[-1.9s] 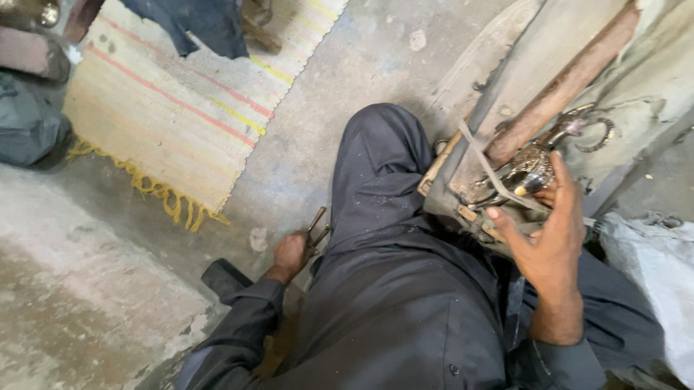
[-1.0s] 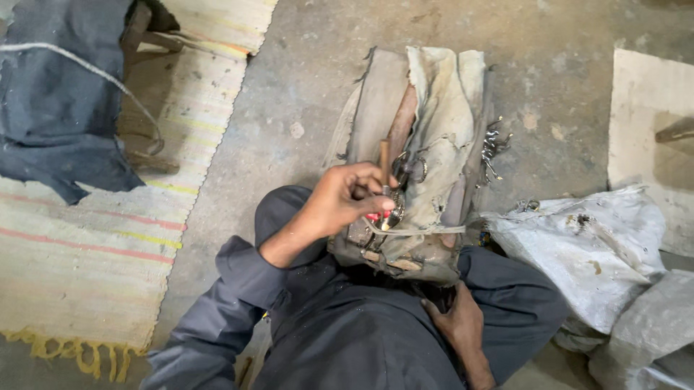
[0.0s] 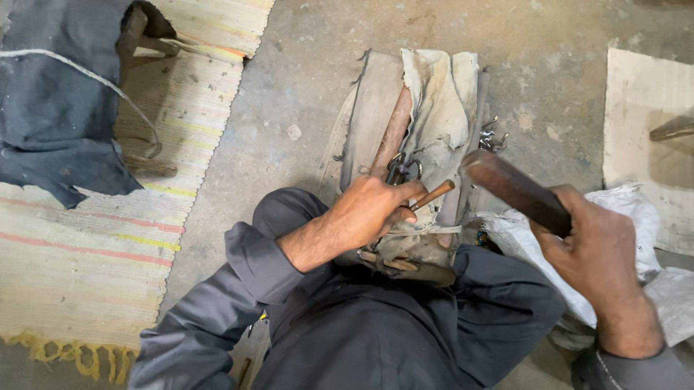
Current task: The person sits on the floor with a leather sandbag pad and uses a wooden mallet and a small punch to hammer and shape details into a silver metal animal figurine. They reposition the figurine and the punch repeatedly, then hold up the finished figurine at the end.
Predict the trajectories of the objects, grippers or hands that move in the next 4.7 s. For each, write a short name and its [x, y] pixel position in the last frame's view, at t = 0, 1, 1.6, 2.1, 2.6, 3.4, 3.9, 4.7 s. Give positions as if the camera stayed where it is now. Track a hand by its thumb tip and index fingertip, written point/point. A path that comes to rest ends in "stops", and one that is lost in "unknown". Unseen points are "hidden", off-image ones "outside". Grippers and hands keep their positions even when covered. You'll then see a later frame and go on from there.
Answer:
small brown punch: [429, 196] [424, 190] [422, 187] [422, 183] [416, 184] [409, 179] [405, 179] [402, 184]
dark wooden mallet: [526, 197] [531, 197] [535, 169] [537, 155] [534, 178] [524, 149] [519, 130] [499, 166]
left hand: [415, 216]/[421, 193] [414, 216]/[414, 190] [413, 213]/[414, 186] [412, 211]/[412, 186] [410, 211]/[412, 187] [404, 207]/[402, 183] [400, 207]/[401, 185] [401, 213]/[398, 191]
right hand: [535, 217]/[544, 200] [536, 210]/[543, 190] [534, 191]/[552, 178] [533, 188]/[557, 175] [532, 191]/[538, 170] [529, 169]/[540, 151] [531, 160]/[545, 143] [505, 196]/[520, 179]

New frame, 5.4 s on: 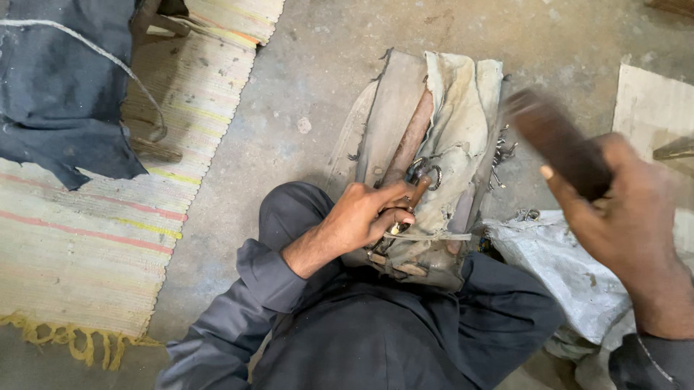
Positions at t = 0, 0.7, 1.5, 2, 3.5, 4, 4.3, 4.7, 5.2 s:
small brown punch: [418, 194] [415, 178] [424, 179] [420, 178] [434, 189] [424, 186] [434, 199] [436, 210] [438, 209]
dark wooden mallet: [566, 149] [540, 198] [536, 159] [547, 164] [548, 177] [552, 212] [531, 208] [545, 218] [551, 210]
left hand: [412, 218]/[412, 195] [413, 207]/[412, 184] [417, 209]/[418, 180] [416, 208]/[416, 183] [423, 213]/[419, 189] [420, 210]/[415, 190] [422, 220]/[422, 197] [417, 223]/[426, 204] [415, 223]/[428, 203]
right hand: [552, 182]/[575, 173] [539, 215]/[541, 190] [538, 181]/[551, 161] [543, 173]/[548, 155] [546, 199]/[565, 181] [546, 218]/[548, 199] [532, 225]/[541, 206] [545, 226]/[551, 208] [535, 216]/[556, 212]

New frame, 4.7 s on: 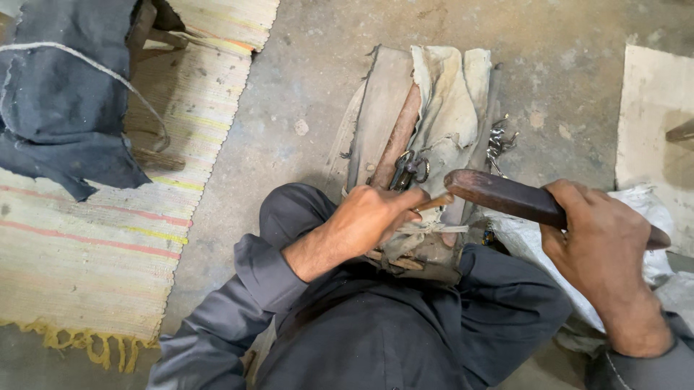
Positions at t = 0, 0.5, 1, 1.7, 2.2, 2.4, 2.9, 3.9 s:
silver animal figurine: [404, 179] [404, 179] [404, 179] [404, 179] [404, 179] [395, 202] [418, 205] [423, 192]
small brown punch: [432, 204] [434, 202] [439, 211] [325, 157] hidden hidden hidden hidden
dark wooden mallet: [544, 207] [551, 198] [545, 216] [515, 276] hidden hidden hidden hidden
thin beige strap: [425, 229] [425, 229] [425, 229] [425, 229] [364, 216] [359, 202] [379, 202] [361, 236]
left hand: [413, 217]/[420, 198] [412, 218]/[423, 198] [405, 221]/[423, 207] [330, 179]/[327, 167] [368, 167]/[367, 161] [344, 145]/[346, 146] [354, 149]/[349, 150] [376, 255]/[374, 241]
right hand: [546, 215]/[550, 197] [534, 205]/[556, 200] [552, 229]/[562, 210] [498, 285]/[510, 281] [384, 232]/[402, 196] [387, 219]/[397, 193] [432, 232]/[435, 205] [425, 231]/[445, 199]

